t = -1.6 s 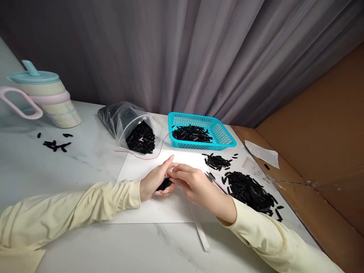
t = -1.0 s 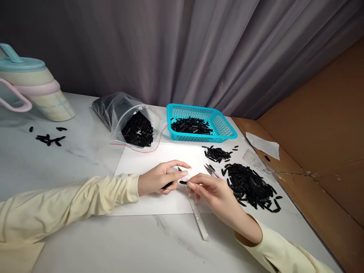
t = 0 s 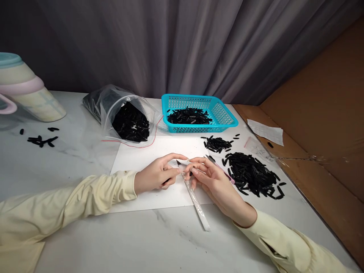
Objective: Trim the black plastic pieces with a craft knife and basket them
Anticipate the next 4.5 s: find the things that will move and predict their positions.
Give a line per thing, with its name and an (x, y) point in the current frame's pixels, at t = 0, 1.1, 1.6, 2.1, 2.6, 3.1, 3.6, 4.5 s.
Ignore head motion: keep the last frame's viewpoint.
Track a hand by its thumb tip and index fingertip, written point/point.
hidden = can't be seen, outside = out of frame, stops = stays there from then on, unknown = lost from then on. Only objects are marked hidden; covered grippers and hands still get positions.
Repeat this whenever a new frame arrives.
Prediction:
handful of black plastic pieces: (166, 182) hidden hidden (163, 179) hidden hidden hidden (156, 166)
left hand: (185, 169)/(188, 161) (186, 168)/(183, 173) (185, 167)/(182, 171) (184, 166)/(182, 171) (184, 168)/(183, 168) (185, 167)/(184, 168) (185, 170)/(185, 170) (169, 144)/(162, 162)
right hand: (193, 168)/(192, 163) (190, 173)/(189, 172) (193, 171)/(188, 175) (195, 170)/(188, 176) (195, 170)/(188, 172) (196, 172)/(187, 169) (191, 174)/(186, 170) (162, 162)/(154, 165)

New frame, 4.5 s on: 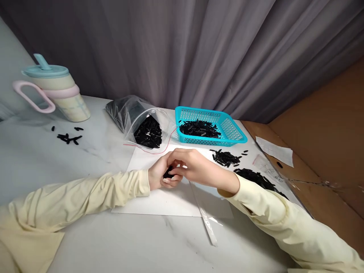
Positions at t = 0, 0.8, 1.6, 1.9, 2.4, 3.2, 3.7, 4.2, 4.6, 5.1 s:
white craft knife: (202, 210) (202, 210) (202, 210) (202, 210) (202, 210) (202, 210) (202, 210) (202, 210) (199, 209) (251, 237)
handful of black plastic pieces: (168, 173) (170, 173) (174, 178) (175, 178) (176, 179) (173, 185) (174, 183) hidden hidden hidden
small black plastic piece: hidden hidden (195, 172) (199, 185) (200, 182) (200, 181) (198, 181) stops
left hand: (182, 154)/(174, 170) (180, 149)/(175, 170) (192, 162)/(195, 174) (197, 181)/(200, 181) (195, 182)/(197, 185) (196, 181)/(197, 183) (196, 178)/(193, 186) (195, 174)/(192, 182) (195, 177)/(195, 181) (194, 176)/(196, 180)
right hand: (175, 170)/(168, 171) (176, 168)/(172, 170) (201, 177)/(192, 174) (204, 190)/(201, 184) (205, 188)/(199, 182) (208, 186)/(202, 184) (209, 186)/(201, 184) (212, 182)/(205, 179) (199, 191)/(195, 193) (213, 208)/(211, 212)

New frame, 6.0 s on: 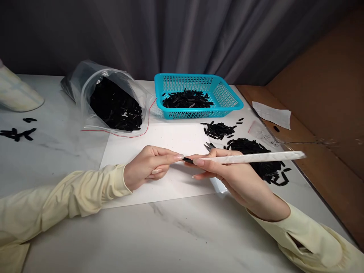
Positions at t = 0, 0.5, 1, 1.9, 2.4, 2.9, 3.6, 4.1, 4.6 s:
white craft knife: (246, 159) (249, 160) (251, 161) (266, 173) (267, 175) (232, 213) (259, 209) (228, 187) (199, 195)
small black plastic piece: (187, 160) (188, 160) (188, 160) (188, 159) (188, 159) (186, 158) (188, 157) (193, 154) (240, 128)
left hand: (183, 157)/(187, 160) (182, 157)/(187, 160) (183, 157)/(188, 160) (183, 157)/(188, 160) (183, 157)/(187, 161) (186, 153)/(185, 161) (187, 153)/(189, 158) (192, 145)/(191, 154) (244, 131)/(239, 132)
right hand: (197, 159)/(209, 171) (199, 158)/(208, 169) (198, 158)/(209, 172) (197, 160)/(206, 175) (196, 161)/(206, 176) (195, 170)/(189, 175) (201, 161)/(200, 169) (202, 164)/(194, 161) (192, 177)/(181, 165)

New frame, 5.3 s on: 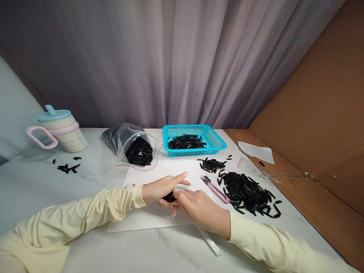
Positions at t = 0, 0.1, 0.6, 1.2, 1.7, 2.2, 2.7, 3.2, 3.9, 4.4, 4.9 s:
handful of black plastic pieces: (169, 197) (171, 199) (166, 187) hidden hidden hidden hidden hidden hidden hidden hidden
left hand: (190, 171)/(193, 186) (192, 174)/(194, 190) (185, 181)/(187, 188) (184, 183)/(186, 190) (186, 182)/(183, 191) (186, 183)/(182, 192) (185, 183)/(183, 189) (184, 181)/(177, 191) (184, 179)/(176, 190) (185, 182)/(179, 191) (183, 176)/(180, 187)
right hand: (178, 201)/(175, 204) (181, 204)/(174, 205) (191, 193)/(187, 191) (192, 196)/(188, 186) (191, 194)/(189, 186) (189, 194)/(187, 187) (189, 193)/(187, 181) (190, 194)/(188, 181) (188, 194)/(188, 184) (186, 194)/(182, 190) (190, 190)/(185, 190)

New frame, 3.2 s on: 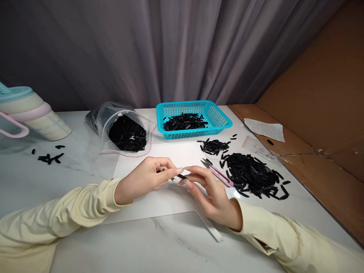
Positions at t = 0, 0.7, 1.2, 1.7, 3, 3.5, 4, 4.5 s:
handful of black plastic pieces: hidden hidden hidden hidden (157, 175) (155, 171) (155, 175) (161, 183)
left hand: (182, 170)/(175, 180) (182, 168)/(172, 180) (183, 171)/(176, 181) (181, 164)/(178, 176) (177, 165)/(169, 185) (169, 146)/(174, 172) (172, 148)/(165, 174) (179, 167)/(177, 184)
right hand: (190, 184)/(187, 170) (188, 183)/(187, 173) (184, 183)/(180, 179) (190, 179)/(184, 179) (174, 150)/(173, 152) (169, 147)/(165, 148) (163, 169)/(168, 172) (184, 170)/(187, 177)

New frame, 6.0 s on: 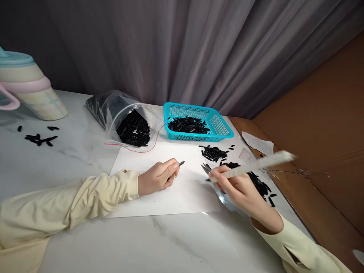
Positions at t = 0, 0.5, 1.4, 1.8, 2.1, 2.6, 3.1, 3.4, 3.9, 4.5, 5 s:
white craft knife: (247, 168) (245, 189) (251, 204) (229, 216) (198, 219) (225, 212) (248, 208) (201, 202) (194, 203) stops
left hand: (179, 164)/(174, 175) (179, 171)/(175, 181) (178, 171)/(174, 181) (178, 172)/(173, 181) (179, 168)/(174, 180) (180, 167)/(176, 180) (179, 167)/(176, 179) (177, 161)/(174, 171) (179, 166)/(175, 175) (182, 165)/(174, 178) (182, 165)/(175, 178)
right hand: (213, 174)/(219, 191) (204, 187)/(204, 194) (194, 175)/(191, 181) (192, 181)/(185, 174) (191, 184)/(183, 188) (191, 175)/(186, 172) (196, 173)/(191, 172) (199, 177)/(190, 175) (189, 171)/(184, 169) (188, 172)/(181, 172) (189, 171)/(181, 171)

